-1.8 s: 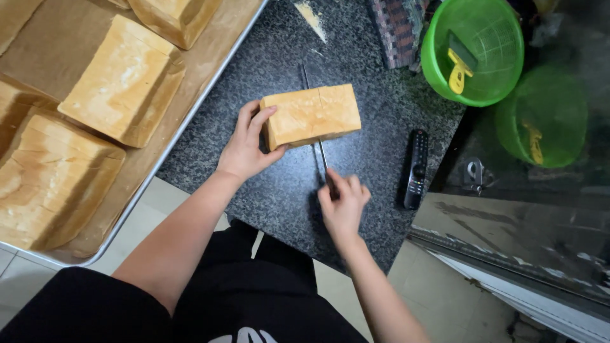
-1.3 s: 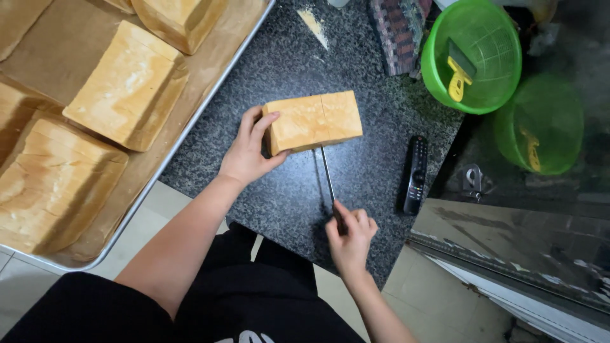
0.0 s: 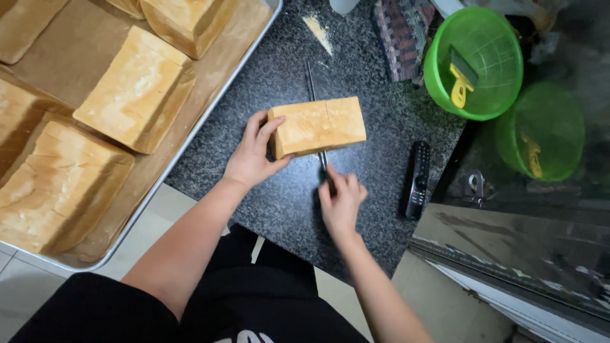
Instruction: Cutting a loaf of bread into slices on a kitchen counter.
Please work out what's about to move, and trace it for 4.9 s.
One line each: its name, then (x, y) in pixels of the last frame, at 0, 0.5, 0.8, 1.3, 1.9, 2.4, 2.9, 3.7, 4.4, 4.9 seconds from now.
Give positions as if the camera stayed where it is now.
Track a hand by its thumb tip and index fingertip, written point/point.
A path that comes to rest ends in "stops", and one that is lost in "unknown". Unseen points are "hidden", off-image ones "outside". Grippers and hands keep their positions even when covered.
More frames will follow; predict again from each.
golden rectangular bread loaf: (317, 127) (318, 127) (318, 128) (321, 128) (322, 142) (327, 136) (327, 136) (335, 132) (331, 127) (332, 125)
long bread knife: (319, 141) (318, 131) (327, 174) (332, 127) (356, 177) (356, 170) (362, 166) (340, 142) (339, 158) (338, 159)
left hand: (289, 159)/(280, 117) (289, 160)/(282, 118) (289, 160)/(283, 119) (291, 161)/(284, 119) (290, 168)/(269, 116) (280, 173)/(261, 124) (275, 184)/(259, 132) (325, 157)/(324, 100) (323, 150)/(322, 99) (322, 149)/(322, 98)
right hand: (325, 183)/(329, 168) (322, 176)/(327, 159) (331, 216)/(335, 200) (330, 183)/(336, 166) (350, 221)/(358, 210) (345, 210)/(352, 202) (352, 213)/(359, 203) (344, 202)/(344, 198) (346, 217)/(347, 214) (346, 217)/(347, 210)

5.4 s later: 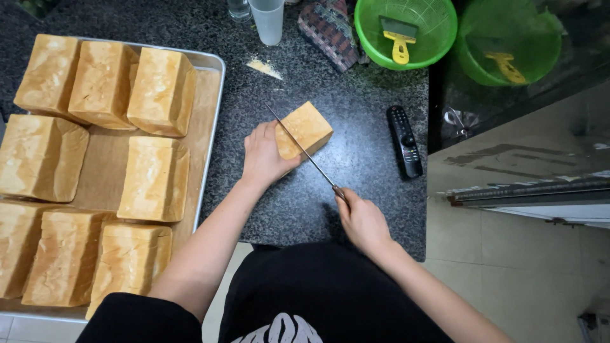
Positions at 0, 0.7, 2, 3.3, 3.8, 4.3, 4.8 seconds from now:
long bread knife: (309, 156) (308, 157) (297, 145) (301, 142) (321, 166) (303, 143) (302, 140)
left hand: (298, 159)/(276, 120) (299, 158)/(275, 120) (290, 167)/(253, 123) (283, 179)/(252, 146) stops
right hand: (339, 199)/(339, 194) (336, 199)/(338, 195) (324, 184)/(326, 176) (329, 185)/(330, 173) (349, 210)/(348, 197) (332, 186)/(332, 177) (331, 182)/(329, 170)

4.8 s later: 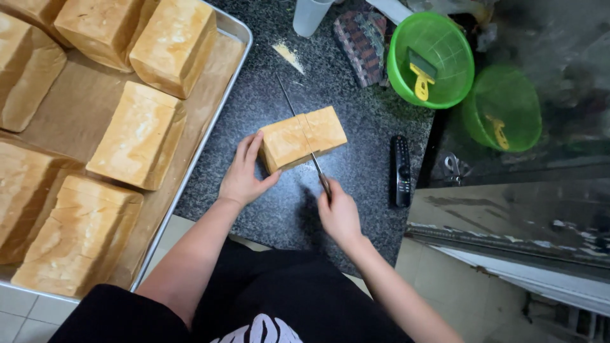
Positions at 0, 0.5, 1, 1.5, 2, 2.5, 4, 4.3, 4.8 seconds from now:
long bread knife: (307, 141) (316, 165) (307, 140) (307, 140) (316, 162) (311, 147) (313, 156) (308, 146) (315, 165)
right hand: (324, 191)/(324, 178) (333, 217)/(333, 203) (323, 192)/(325, 179) (323, 193)/(325, 182) (333, 216)/(333, 204) (326, 202)/(328, 188) (332, 208)/(332, 196) (325, 197)/(325, 186) (332, 217)/(334, 204)

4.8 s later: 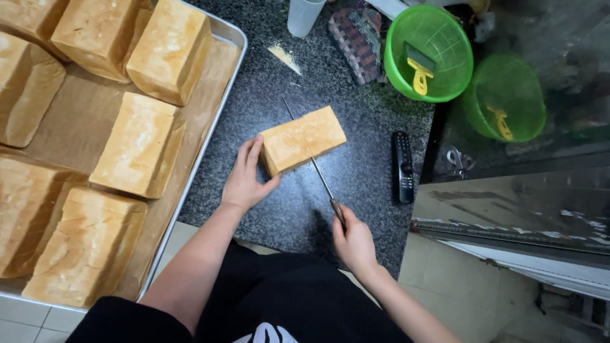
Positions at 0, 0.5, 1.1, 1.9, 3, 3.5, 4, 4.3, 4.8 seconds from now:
long bread knife: (315, 166) (304, 143) (301, 135) (307, 151) (299, 140) (310, 163) (313, 160) (308, 153) (310, 163)
right hand: (335, 217)/(336, 204) (324, 190)/(323, 181) (318, 182)/(319, 171) (326, 201)/(325, 191) (316, 188)/(315, 180) (327, 214)/(327, 200) (329, 204)/(328, 192) (322, 195)/(324, 184) (326, 207)/(326, 197)

